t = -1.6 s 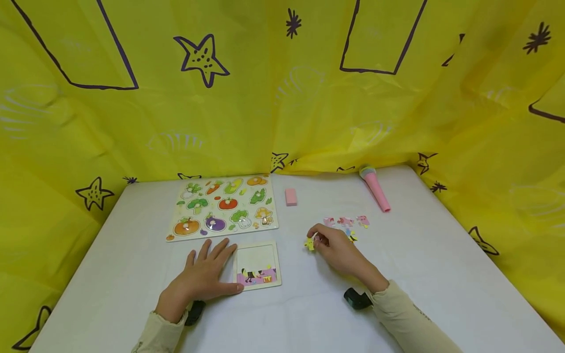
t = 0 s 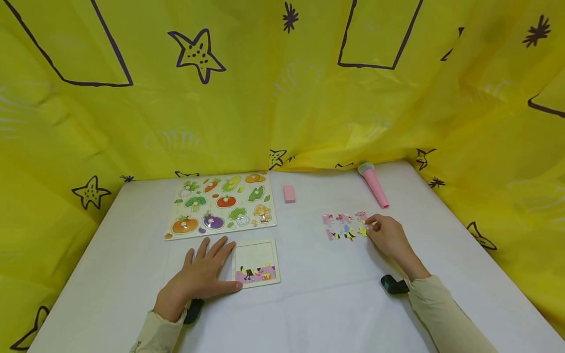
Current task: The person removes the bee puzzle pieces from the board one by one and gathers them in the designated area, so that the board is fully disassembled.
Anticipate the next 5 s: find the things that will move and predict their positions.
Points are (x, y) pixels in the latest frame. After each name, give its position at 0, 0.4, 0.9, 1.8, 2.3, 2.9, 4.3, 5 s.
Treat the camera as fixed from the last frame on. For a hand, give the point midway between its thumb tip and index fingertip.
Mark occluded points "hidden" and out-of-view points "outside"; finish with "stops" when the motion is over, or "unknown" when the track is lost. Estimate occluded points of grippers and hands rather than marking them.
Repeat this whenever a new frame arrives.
pink corner puzzle piece: (241, 277) (241, 277) (241, 277) (241, 277) (241, 275) (285, 257) hidden (338, 250)
right hand: (373, 228) (357, 225) (300, 234) (246, 277) (246, 269) (290, 252) (331, 244) (261, 270)

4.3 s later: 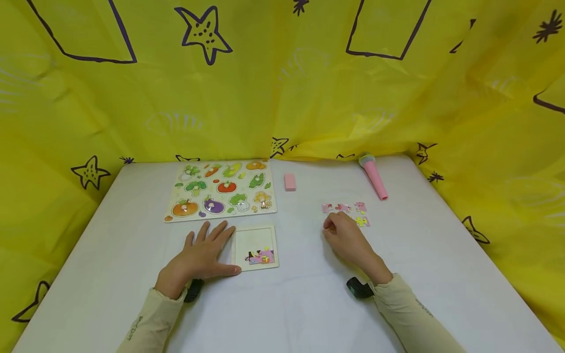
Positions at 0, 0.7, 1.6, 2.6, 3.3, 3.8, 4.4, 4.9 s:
pink puzzle piece with bee stripes: (254, 258) (254, 258) (265, 255) (353, 238) stops
pink puzzle piece with orange honey pot: (267, 257) (267, 257) (267, 257) (267, 257) (267, 257) (266, 259) (269, 256) (303, 245)
right hand: (329, 232) (260, 255) (272, 250) (360, 234) (279, 248) (270, 257) (270, 256) (306, 239)

